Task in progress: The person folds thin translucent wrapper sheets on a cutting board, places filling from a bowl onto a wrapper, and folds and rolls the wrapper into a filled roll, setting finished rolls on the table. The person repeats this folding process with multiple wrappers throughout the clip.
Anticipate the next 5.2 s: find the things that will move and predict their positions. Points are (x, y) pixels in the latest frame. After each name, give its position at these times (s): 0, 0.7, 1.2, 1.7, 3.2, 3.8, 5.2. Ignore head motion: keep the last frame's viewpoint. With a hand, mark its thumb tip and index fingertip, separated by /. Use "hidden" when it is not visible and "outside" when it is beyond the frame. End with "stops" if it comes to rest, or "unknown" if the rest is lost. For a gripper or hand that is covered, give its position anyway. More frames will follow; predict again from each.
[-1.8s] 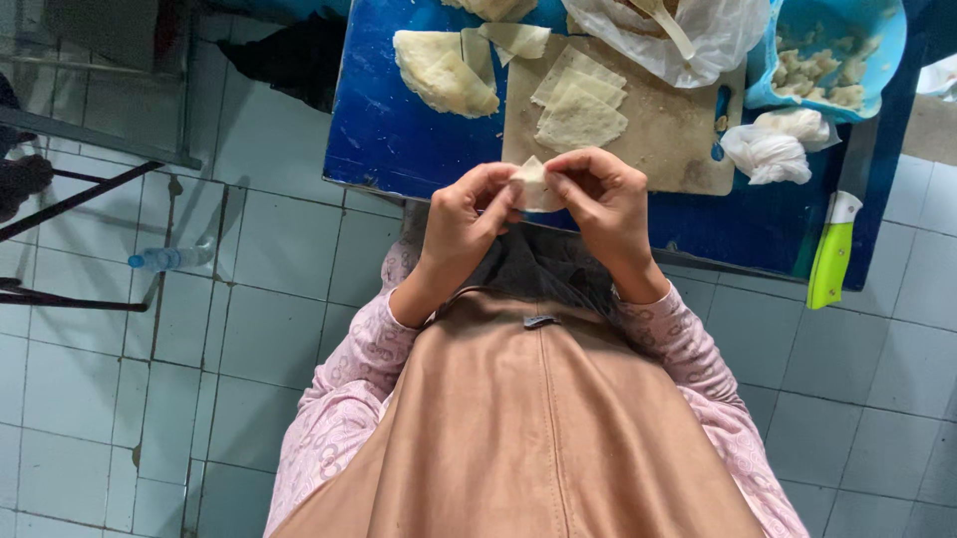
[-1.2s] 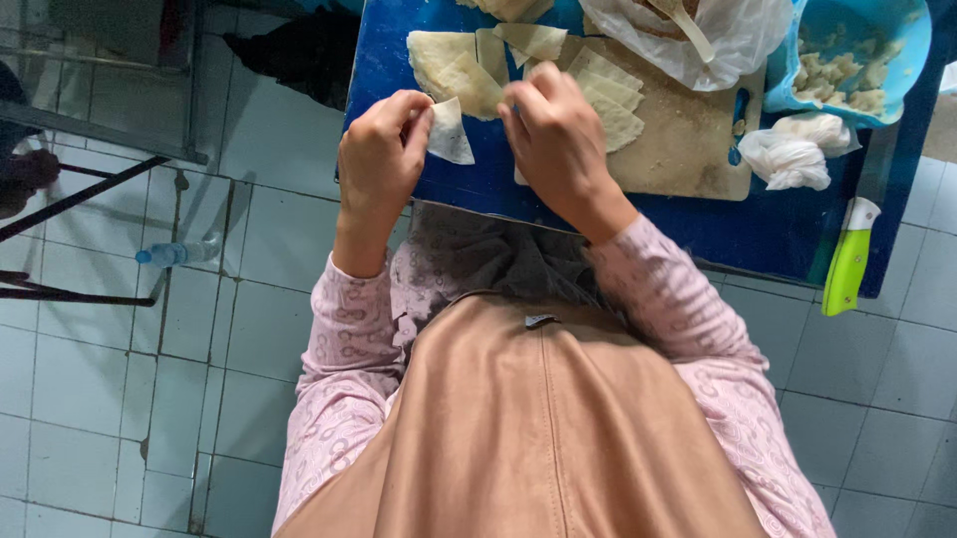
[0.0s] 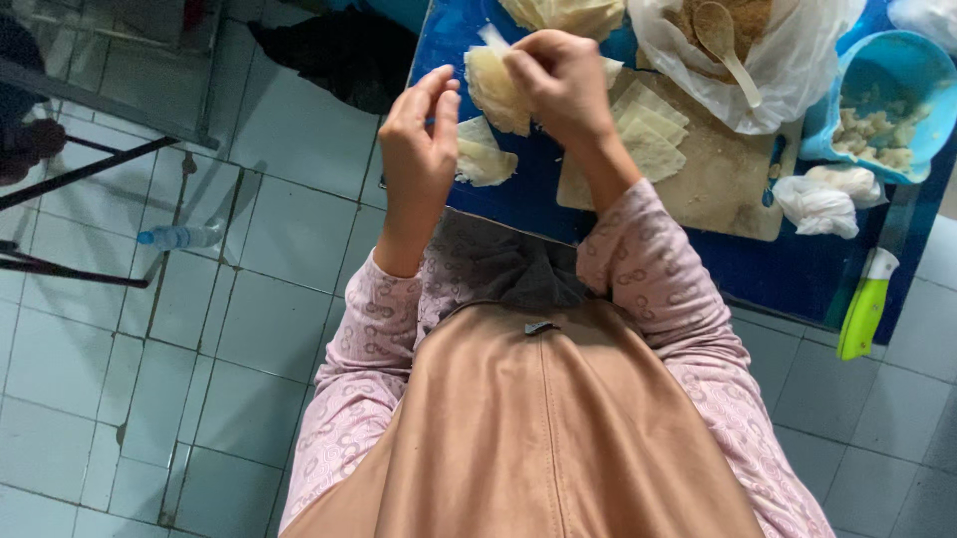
thin fan-shaped wrapper sheet: (496, 42) (540, 132) (620, 205) (650, 182) (644, 184) (644, 184) (628, 175)
left hand: (451, 91)/(449, 69) (520, 103)/(529, 85) (611, 218)/(617, 172) (632, 198)/(638, 171) (618, 200)/(627, 175) (611, 193)/(617, 165) (608, 191)/(613, 160)
right hand: (509, 55)/(510, 59) (564, 133)/(568, 102) (640, 203)/(645, 202) (676, 187)/(681, 171) (815, 174)/(827, 159) (707, 181)/(685, 150) (668, 193)/(640, 144)

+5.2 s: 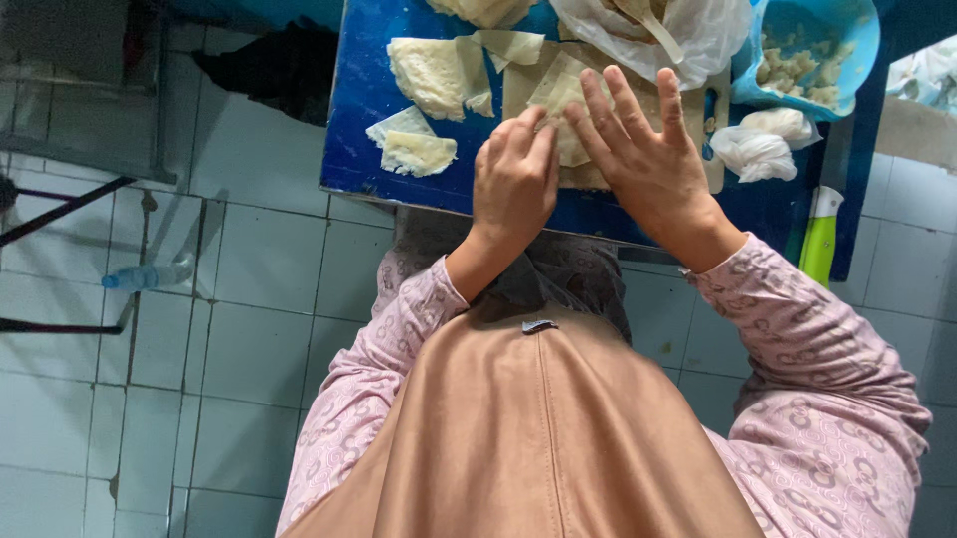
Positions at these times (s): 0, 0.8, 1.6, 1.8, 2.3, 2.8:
thin fan-shaped wrapper sheet: (568, 134) (584, 128) (582, 129) (581, 131) (572, 155) (564, 170)
left hand: (552, 154)/(551, 121) (551, 153)/(555, 117) (549, 153)/(554, 115) (550, 153)/(553, 117) (543, 167)/(541, 136) (526, 159)/(531, 136)
right hand: (612, 148)/(575, 100) (623, 97)/(598, 74) (605, 70)/(576, 49) (612, 84)/(595, 60) (753, 169)/(766, 104) (597, 185)/(600, 158)

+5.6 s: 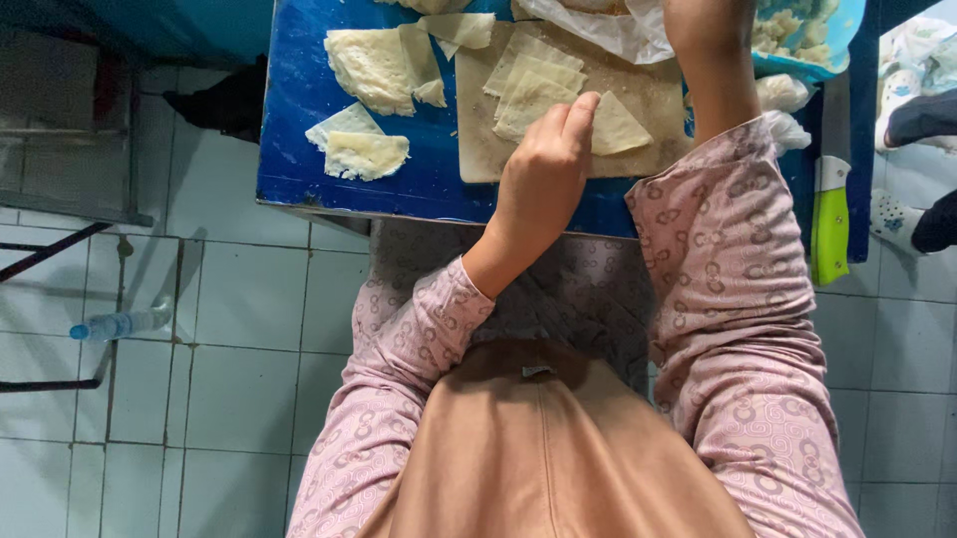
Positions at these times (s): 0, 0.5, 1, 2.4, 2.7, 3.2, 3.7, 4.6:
left hand: (582, 134)/(591, 92) (579, 134)/(589, 90) (585, 126)/(583, 92) (587, 143)/(594, 112) (592, 141)/(590, 134) (589, 145)/(590, 137) (591, 141)/(590, 133) (578, 167)/(586, 148)

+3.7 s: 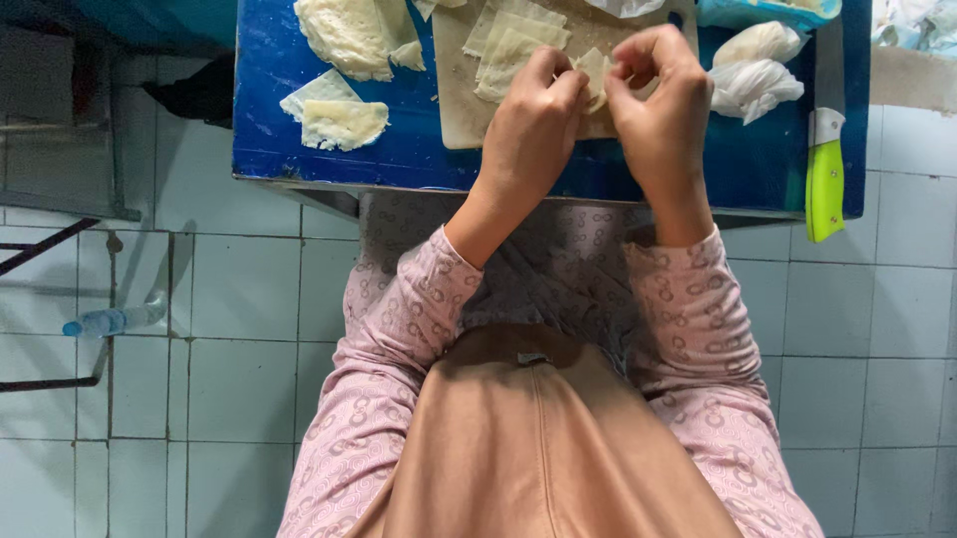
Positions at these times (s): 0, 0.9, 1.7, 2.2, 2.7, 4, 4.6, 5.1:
thin fan-shaped wrapper sheet: (594, 79) (592, 90) (592, 94) (584, 97) (591, 95) (604, 62) (579, 54) hidden
left hand: (582, 95)/(580, 85) (568, 124)/(576, 102) (570, 102)/(571, 87) (581, 104)/(546, 88) (589, 106)/(594, 71) (578, 93)/(590, 55) (481, 44)/outside (457, 56)/(443, 24)
right hand: (614, 72)/(621, 57) (608, 119)/(607, 111) (602, 99)/(610, 96) (592, 118)/(601, 107) (606, 106)/(606, 86) (613, 85)/(616, 61) (593, 71)/(603, 38) unknown

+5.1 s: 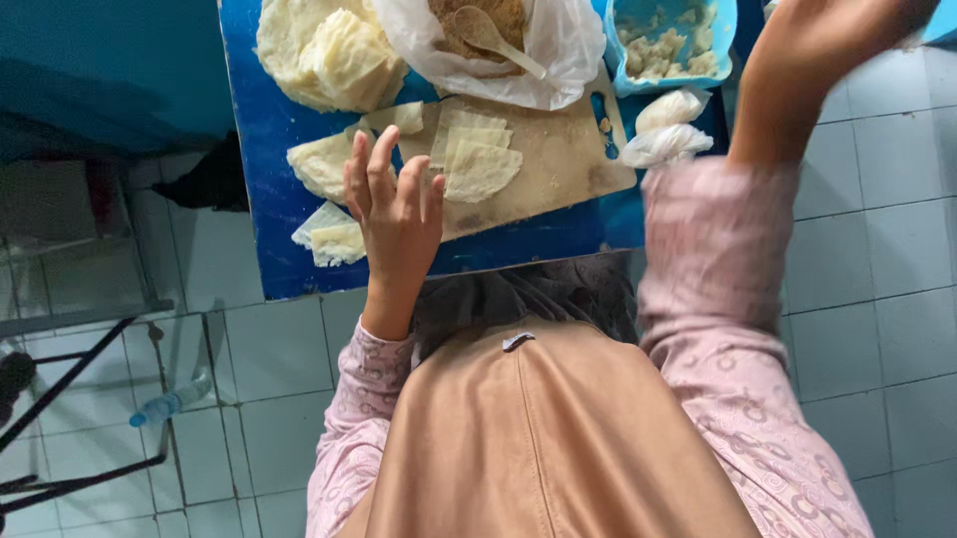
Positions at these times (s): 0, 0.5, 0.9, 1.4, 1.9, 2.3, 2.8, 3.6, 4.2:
thin fan-shaped wrapper sheet: (480, 170) (480, 170) (505, 168) (526, 171) stops
cream plastic spoon: (498, 43) (498, 43) hidden hidden hidden (541, 58) (549, 175) (524, 119) (503, 71)
left hand: (437, 179)/(421, 159) (424, 162)/(415, 158) (447, 153)/(439, 149) (500, 184)/(483, 177) (496, 181)/(492, 160) (487, 179)/(480, 159) (493, 184)/(483, 159) (510, 188)/(504, 165) (511, 183)/(503, 178)

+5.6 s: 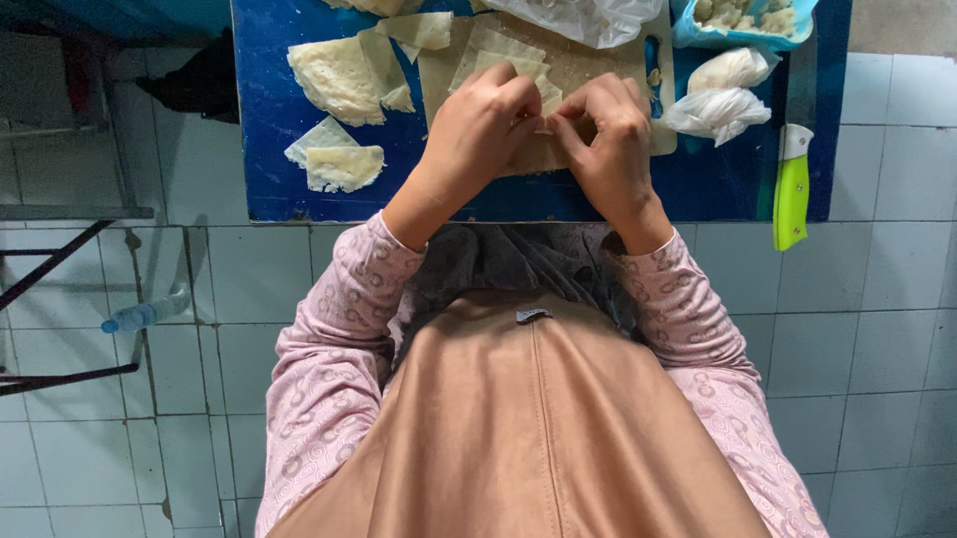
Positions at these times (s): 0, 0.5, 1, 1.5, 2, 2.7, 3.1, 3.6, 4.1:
thin fan-shaped wrapper sheet: (546, 118) (546, 113) (547, 114) (544, 113) (552, 118) (550, 124) (553, 123) outside hidden
left hand: (538, 118)/(526, 110) (533, 117)/(524, 112) (529, 123)/(531, 112) (535, 114)/(533, 104) (527, 130)/(534, 116) (527, 142)/(536, 120) (528, 123)/(545, 80) (459, 65)/(461, 16) (458, 65)/(446, 55)
right hand: (551, 118)/(566, 118) (554, 118)/(571, 112) (557, 113)/(565, 108) (555, 123)/(559, 114) (562, 128)/(561, 108) (555, 130)/(561, 114) (558, 119)/(560, 100) (668, 17)/(674, 2) (590, 30)/(591, 15)

